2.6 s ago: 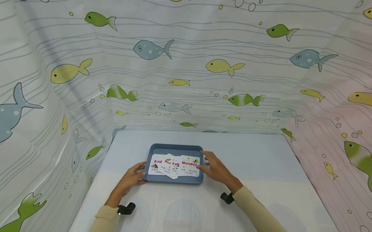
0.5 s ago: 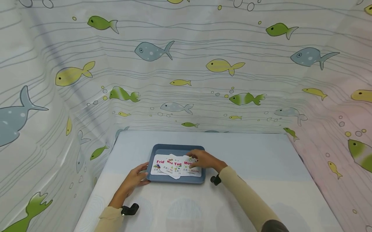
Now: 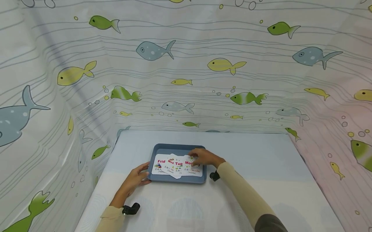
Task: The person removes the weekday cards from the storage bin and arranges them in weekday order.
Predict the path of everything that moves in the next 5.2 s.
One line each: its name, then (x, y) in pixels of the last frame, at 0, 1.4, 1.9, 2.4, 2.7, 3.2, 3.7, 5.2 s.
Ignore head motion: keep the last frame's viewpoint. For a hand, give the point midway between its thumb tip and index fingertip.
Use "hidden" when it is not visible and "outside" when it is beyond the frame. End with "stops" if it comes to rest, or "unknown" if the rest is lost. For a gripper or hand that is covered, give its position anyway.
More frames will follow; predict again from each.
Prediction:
white Monday card: (193, 166) (192, 166) (193, 166) (193, 167) (193, 168) (193, 168) (191, 165) (221, 152)
right hand: (186, 161) (183, 161) (184, 162) (185, 163) (185, 163) (184, 162) (184, 158) (216, 142)

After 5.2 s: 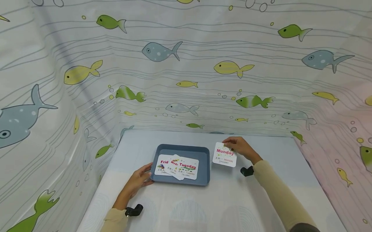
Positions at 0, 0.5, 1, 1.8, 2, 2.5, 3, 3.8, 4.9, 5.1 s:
white Monday card: (225, 155) (238, 153) (241, 154) (243, 155) (243, 155) (241, 156) stops
right hand: (221, 144) (234, 143) (238, 144) (238, 146) (238, 146) (238, 148) (236, 148) (234, 149) (219, 147) (211, 150)

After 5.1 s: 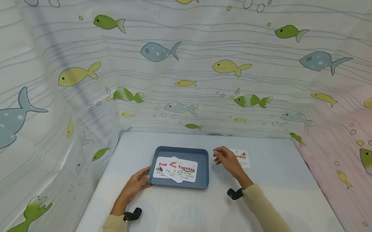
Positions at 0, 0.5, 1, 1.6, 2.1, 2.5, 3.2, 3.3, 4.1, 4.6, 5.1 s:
right hand: (211, 152) (202, 155) (198, 159) (195, 162) (194, 163) (192, 164) (190, 166) (190, 166) (186, 168) (185, 169) (185, 172)

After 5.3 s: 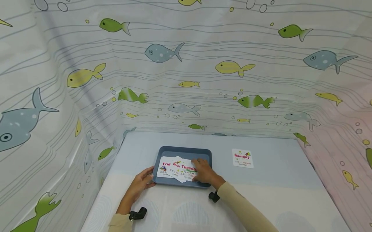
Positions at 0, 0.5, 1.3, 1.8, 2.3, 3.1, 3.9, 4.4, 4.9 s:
white Tuesday card: (189, 170) (189, 170) (189, 170) (190, 172) (189, 170) (189, 164) (197, 164) (204, 163) (213, 163)
right hand: (188, 172) (188, 172) (190, 167) (192, 166) (192, 163) (195, 159) (202, 157) (210, 156) (218, 156)

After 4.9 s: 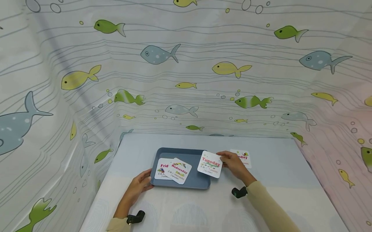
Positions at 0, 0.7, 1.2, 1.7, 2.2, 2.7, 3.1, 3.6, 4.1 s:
white Tuesday card: (210, 164) (214, 164) (217, 164) (224, 164) (233, 163) (244, 161) (253, 162) (264, 162) (267, 161)
right hand: (216, 157) (220, 156) (223, 156) (230, 156) (239, 156) (251, 153) (259, 154) (269, 153) (272, 153)

